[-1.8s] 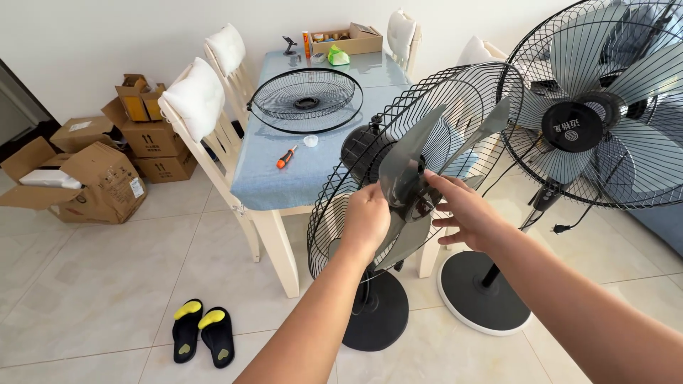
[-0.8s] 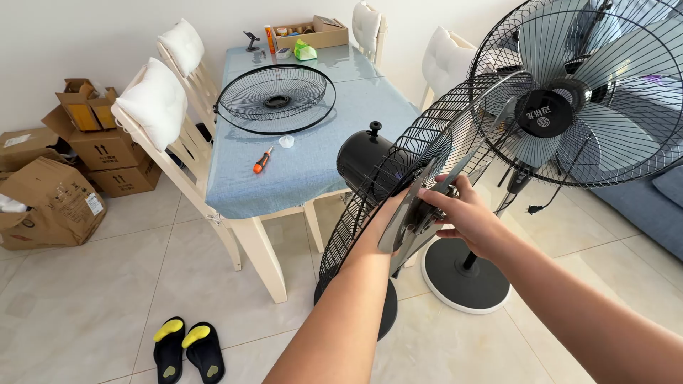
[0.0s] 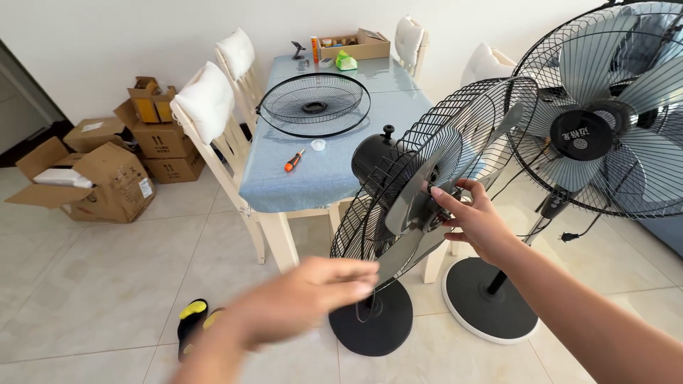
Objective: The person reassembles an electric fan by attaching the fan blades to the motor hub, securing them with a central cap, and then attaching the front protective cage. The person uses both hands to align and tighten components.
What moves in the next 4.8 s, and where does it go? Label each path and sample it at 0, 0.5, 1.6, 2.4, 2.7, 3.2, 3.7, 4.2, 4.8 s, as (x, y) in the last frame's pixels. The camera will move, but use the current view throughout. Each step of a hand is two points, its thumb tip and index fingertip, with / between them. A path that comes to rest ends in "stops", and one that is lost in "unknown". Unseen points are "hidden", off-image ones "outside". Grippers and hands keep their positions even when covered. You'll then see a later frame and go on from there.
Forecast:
gray five-blade fan propeller: (432, 206) (433, 204) (447, 208) (435, 207) (435, 207) (435, 211) (439, 208) (431, 209) (425, 206)
left hand: (365, 288)/(376, 271) (335, 165)/(360, 94) (376, 211)/(421, 158) (382, 207)/(421, 153) (372, 141)/(367, 104) (376, 136)/(375, 161) stops
right hand: (437, 192)/(454, 185) (439, 194)/(475, 192) (420, 228)/(460, 195) (440, 190)/(438, 191) (437, 201)/(447, 190) (448, 199)/(435, 201) (451, 188)/(431, 217) (440, 195)/(431, 203) (408, 224)/(446, 190)

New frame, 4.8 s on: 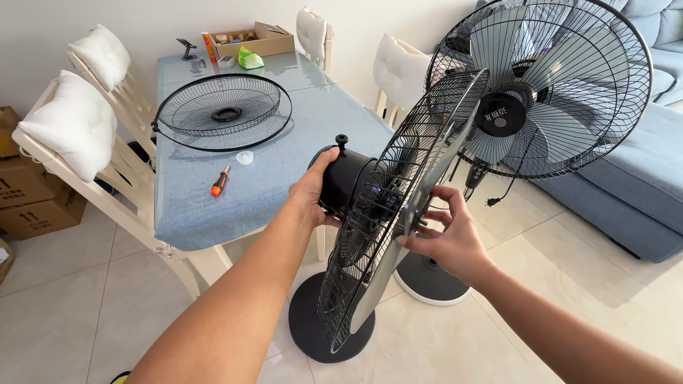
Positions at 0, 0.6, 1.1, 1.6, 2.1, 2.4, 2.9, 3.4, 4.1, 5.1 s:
gray five-blade fan propeller: (411, 215) (407, 219) (401, 218) (407, 215) (405, 221) (403, 209) (400, 208) (394, 213) (397, 219) (403, 216)
black pedestal fan with rear cage only: (369, 196) (366, 196) (362, 194) (363, 195) (363, 197) (358, 193) (356, 191) stops
left hand: (336, 149)/(332, 176) (334, 148)/(333, 175) (331, 148)/(334, 172) (331, 149)/(336, 173) (334, 151)/(333, 176) (327, 149)/(331, 172) (325, 148)/(325, 172) (323, 148)/(325, 171) (324, 153)/(321, 177) (321, 152)/(318, 180)
right hand: (401, 239)/(425, 194) (401, 249)/(421, 194) (396, 215)/(422, 200) (390, 240)/(426, 191) (398, 253)/(421, 198) (418, 257)/(437, 202) (407, 184)/(399, 198) (396, 209)/(424, 195) (388, 244)/(420, 183) (399, 253)/(431, 190)

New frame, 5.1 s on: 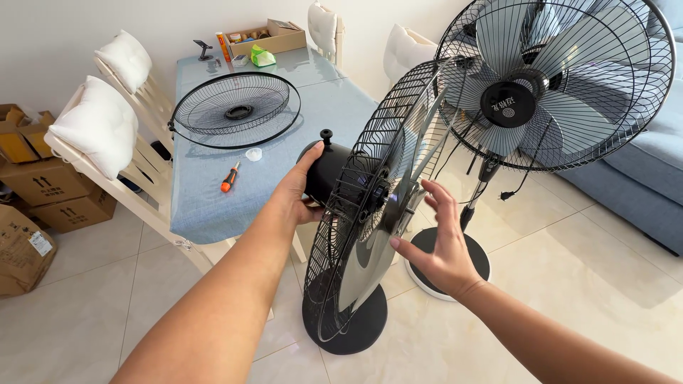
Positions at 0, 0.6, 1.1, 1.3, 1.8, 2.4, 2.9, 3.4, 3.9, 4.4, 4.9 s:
gray five-blade fan propeller: (397, 205) (402, 198) (401, 193) (402, 190) (402, 193) (403, 187) (402, 188) (415, 192) (408, 190) (409, 190) (414, 193)
black pedestal fan with rear cage only: (354, 185) (371, 184) (371, 184) (377, 182) (382, 172) (403, 167) (410, 164) (412, 164) (406, 172) (418, 163) (423, 163)
left hand: (320, 144)/(321, 172) (307, 160)/(297, 167) (379, 219)/(365, 174) (342, 228)/(364, 180) (312, 213)/(334, 165) (327, 221)/(352, 174) (332, 218)/(358, 171) stops
right hand: (393, 241)/(425, 178) (393, 226)/(420, 174) (392, 211)/(421, 170) (392, 206)/(424, 170) (389, 223)/(418, 170) (410, 210)/(438, 173) (398, 185)/(403, 186) (400, 220)/(428, 167) (409, 205)/(440, 167) (399, 207)/(415, 161) (426, 218)/(425, 182)

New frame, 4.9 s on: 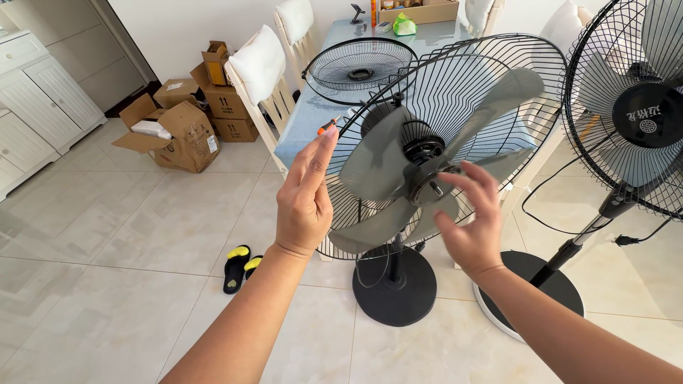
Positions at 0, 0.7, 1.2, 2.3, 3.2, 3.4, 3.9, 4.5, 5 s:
gray five-blade fan propeller: (432, 183) (428, 175) (437, 170) (430, 182) (425, 181) (429, 177) (430, 179) (430, 179) (436, 178)
left hand: (316, 168)/(332, 132) (373, 180)/(372, 138) (416, 177)/(423, 144) (363, 97)/(368, 77) (358, 107)/(364, 85) (358, 102)/(362, 80) (362, 103)/(365, 82) (365, 111)/(369, 88) (365, 109)/(368, 84)
right hand: (439, 214)/(443, 174) (427, 160)/(441, 176) (431, 161)/(453, 174) (412, 205)/(452, 160) (431, 154)/(445, 162) (419, 161)/(449, 152) (406, 200)/(415, 162) (447, 156)/(435, 170) (410, 189)/(456, 156)

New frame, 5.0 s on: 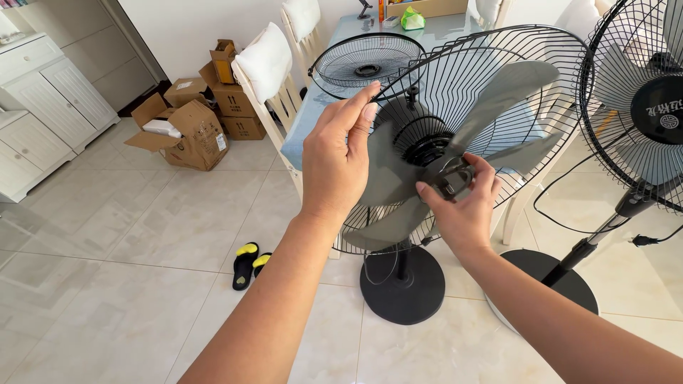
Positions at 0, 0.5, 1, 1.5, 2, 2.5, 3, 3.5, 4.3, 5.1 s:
right hand: (420, 189)/(468, 156) (429, 208)/(440, 171) (456, 171)/(464, 186) (427, 178)/(471, 166) (429, 210)/(438, 172) (447, 165)/(474, 183) (423, 180)/(476, 168) (426, 215)/(461, 171) (457, 191)/(452, 187) (448, 186)/(476, 170)

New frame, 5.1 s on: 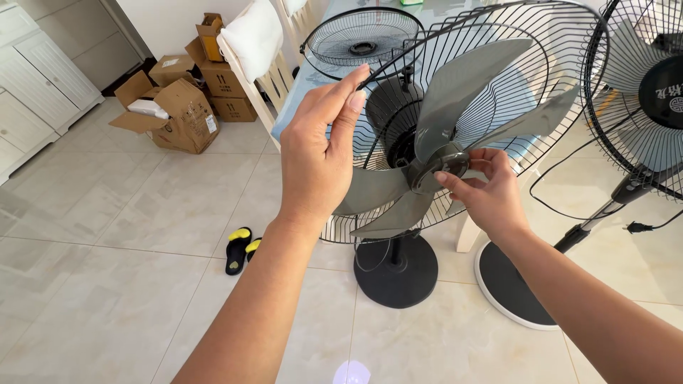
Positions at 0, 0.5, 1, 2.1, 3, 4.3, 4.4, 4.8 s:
left hand: (360, 97)/(365, 66) (356, 100)/(361, 71) (356, 101)/(360, 71) (359, 102)/(363, 72) (373, 103)/(358, 67) (354, 97)/(351, 83) stops
right hand: (441, 174)/(471, 158) (432, 191)/(467, 150) (438, 193)/(446, 162) (413, 197)/(471, 153) (412, 196)/(462, 142) (419, 158)/(462, 148) (410, 174)/(463, 148) (406, 192)/(465, 143)

